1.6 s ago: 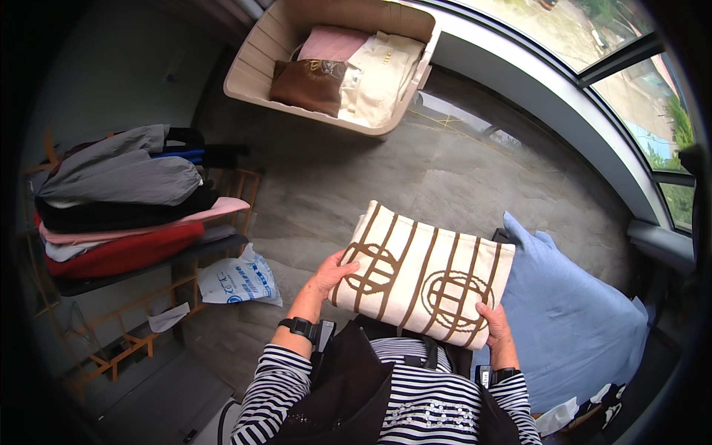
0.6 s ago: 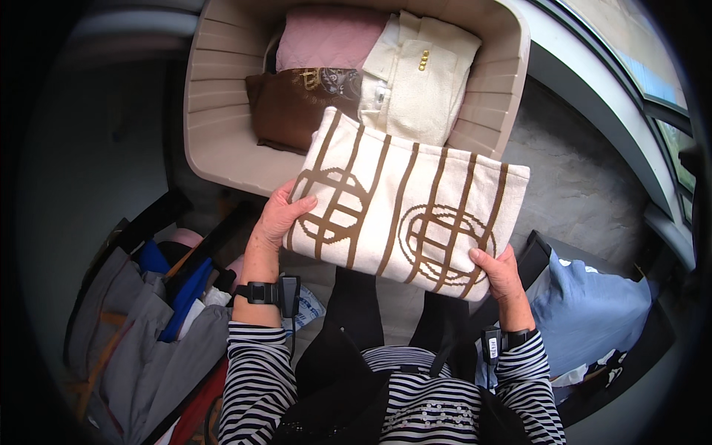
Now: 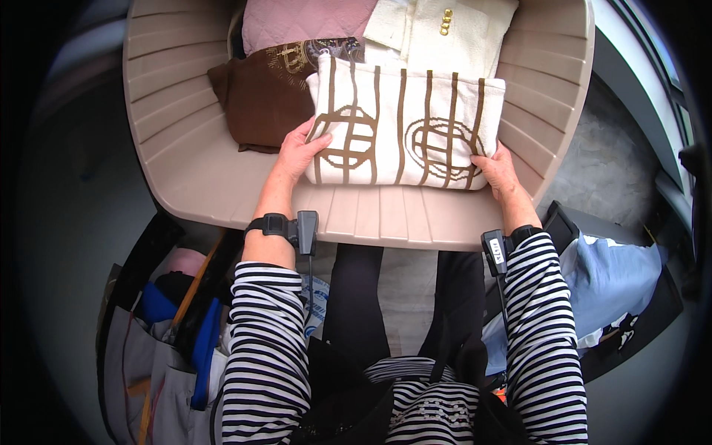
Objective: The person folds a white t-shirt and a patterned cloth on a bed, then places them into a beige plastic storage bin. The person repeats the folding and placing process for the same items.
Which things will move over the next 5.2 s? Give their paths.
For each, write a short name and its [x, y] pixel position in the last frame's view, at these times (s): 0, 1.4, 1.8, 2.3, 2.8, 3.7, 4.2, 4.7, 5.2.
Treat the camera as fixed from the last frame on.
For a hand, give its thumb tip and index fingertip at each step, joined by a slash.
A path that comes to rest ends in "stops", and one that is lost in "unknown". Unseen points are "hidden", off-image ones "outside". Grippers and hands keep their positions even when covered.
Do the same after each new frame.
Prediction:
cream cloth with brown stripes and circles: [403, 127] [391, 116] [400, 121] [404, 130] [405, 135] [411, 120] [401, 121] stops
left hand: [329, 136]/[329, 116] [332, 150]/[367, 142] [350, 105]/[309, 85] [358, 126]/[338, 106] [351, 121]/[324, 94] [343, 88]/[327, 65] [378, 162]/[395, 130] [389, 177]/[411, 146] [402, 194]/[426, 171]
right hand: [472, 158]/[473, 135] [440, 116]/[452, 76] [453, 118]/[495, 83] [463, 138]/[475, 121] [457, 140]/[479, 121] [484, 113]/[507, 96] [424, 129]/[424, 95] [420, 132]/[423, 96] [424, 110]/[427, 81]

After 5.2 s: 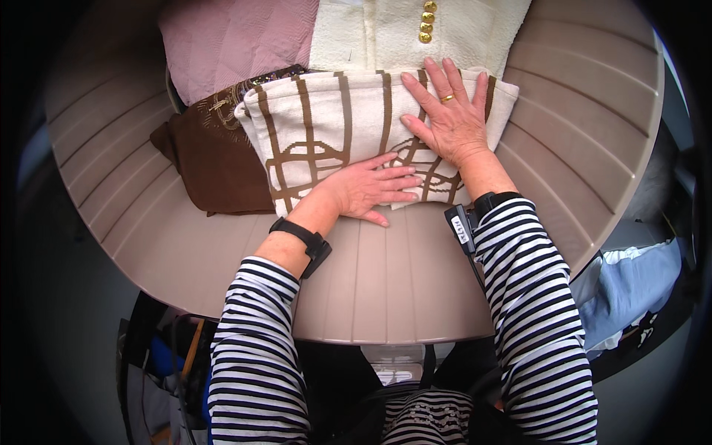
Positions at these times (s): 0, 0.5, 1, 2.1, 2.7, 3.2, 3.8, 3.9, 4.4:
left hand: [387, 228]/[416, 195] [341, 133]/[329, 91] [345, 152]/[340, 101] [348, 178]/[347, 131] [336, 131]/[321, 85] [344, 210]/[343, 148] unknown
right hand: [403, 116]/[401, 76] [412, 121]/[410, 83] [414, 116]/[414, 78] [426, 128]/[441, 84] [419, 126]/[438, 78] [428, 184]/[431, 128] [506, 322]/[506, 311] [511, 336]/[513, 326] [534, 341]/[534, 326]

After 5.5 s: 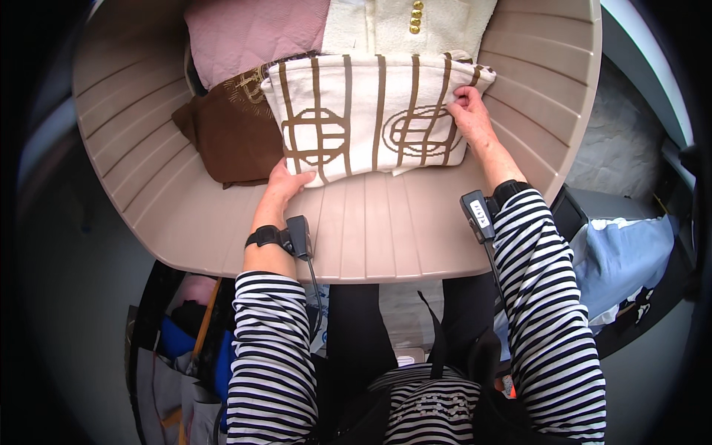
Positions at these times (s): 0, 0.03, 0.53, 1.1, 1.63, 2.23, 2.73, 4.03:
cream cloth with brown stripes and circles: [373, 117] [373, 117] [374, 115] [383, 133] stops
left hand: [316, 171]/[304, 159] [316, 173]/[304, 161] [341, 141]/[310, 89] [310, 140]/[300, 90] unknown
right hand: [447, 102]/[454, 93] [447, 101]/[454, 92] [433, 74]/[448, 61] [436, 82]/[459, 56] [534, 313]/[534, 296] [499, 331]/[499, 319] [546, 311]/[547, 296] [527, 346]/[531, 333]

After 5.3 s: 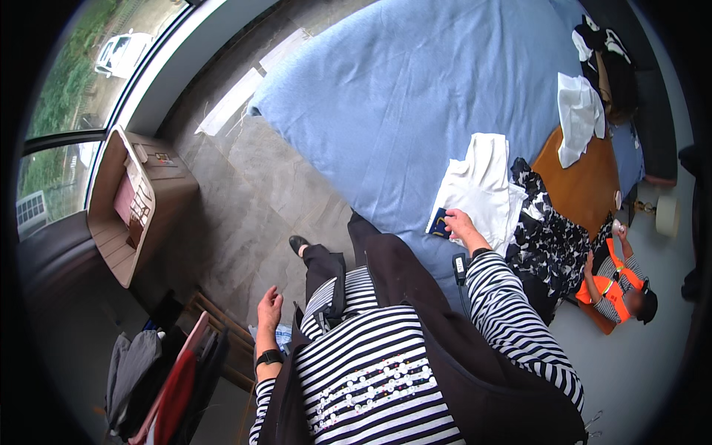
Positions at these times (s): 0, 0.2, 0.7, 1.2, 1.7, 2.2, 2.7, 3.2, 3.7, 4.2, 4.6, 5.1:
white t-shirt with blue print: [478, 195] [478, 195] [480, 197] [489, 188] [506, 160] [404, 82] [373, 111] [368, 101] [366, 105] [369, 113] [363, 109] [298, 153]
left hand: [280, 296]/[274, 286] [286, 278]/[280, 266] [343, 216]/[339, 207] [450, 210]/[441, 200] [458, 174]/[461, 164] [366, 159]/[361, 145] [317, 134]/[297, 136] [312, 91]/[298, 95] [306, 80]/[300, 80] [318, 121]/[314, 122] [311, 116]/[315, 115] [243, 149]/[252, 142]
right hand: [444, 219]/[446, 213] [449, 223]/[450, 223] [474, 244]/[478, 258] [489, 244]/[484, 244] [518, 211]/[509, 203] [467, 111]/[466, 105] [420, 158]/[425, 162] [417, 156]/[421, 159] [418, 161]/[421, 164] [411, 170]/[414, 171] [416, 166]/[419, 163] [388, 143]/[389, 136]

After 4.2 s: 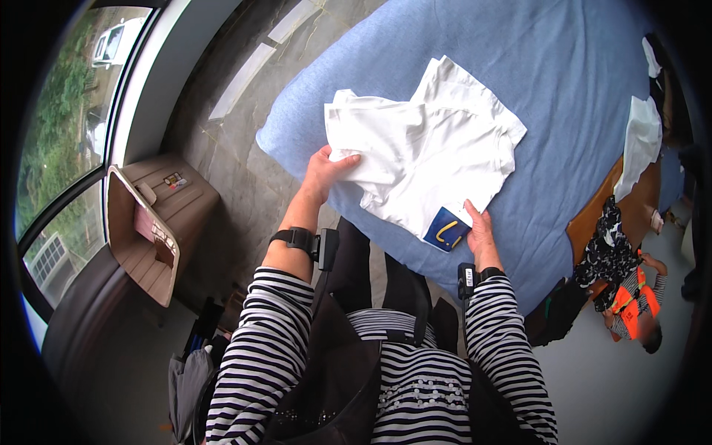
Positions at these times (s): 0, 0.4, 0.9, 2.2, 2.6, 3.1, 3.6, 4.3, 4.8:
white t-shirt with blue print: [427, 156] [427, 161] [369, 224] [150, 329] [132, 291] [134, 278] [142, 267] [131, 242] [160, 195]
left hand: [358, 154]/[351, 147] [348, 153]/[352, 143] [269, 221]/[277, 199] [161, 353]/[161, 327] [144, 312]/[144, 296] [146, 297]/[147, 284] [151, 285]/[152, 274] [137, 262]/[138, 252] [174, 228]/[181, 225]
right hand: [467, 200]/[469, 193] [476, 207]/[477, 195] [457, 227]/[454, 199] [124, 340]/[127, 321] [110, 299]/[114, 284] [116, 280]/[120, 264] [132, 267]/[137, 255] [119, 242]/[122, 230] [159, 200]/[168, 183]

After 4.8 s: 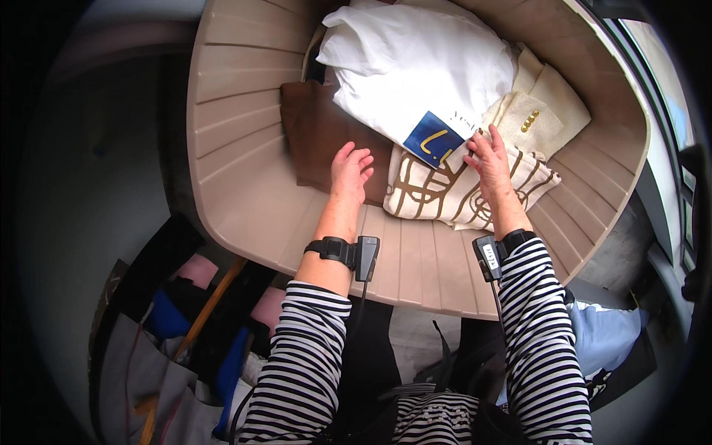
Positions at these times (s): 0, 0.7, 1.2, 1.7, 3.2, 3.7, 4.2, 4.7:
white t-shirt with blue print: [417, 76] [413, 77] [399, 95] [387, 76] [382, 83] [391, 82] [403, 79] [403, 79]
left hand: [361, 147]/[352, 142] [368, 102]/[358, 89] [325, 115]/[326, 91] [337, 117]/[330, 107] [293, 67]/[280, 65] [349, 59]/[343, 32] [411, 56]/[418, 28] [462, 92]/[466, 60]
right hand: [476, 133]/[488, 127] [474, 106]/[473, 103] [477, 95]/[473, 76] [441, 100]/[449, 82] [424, 125]/[460, 101] [415, 142]/[448, 109] [386, 185]/[385, 157] [383, 191]/[385, 169]

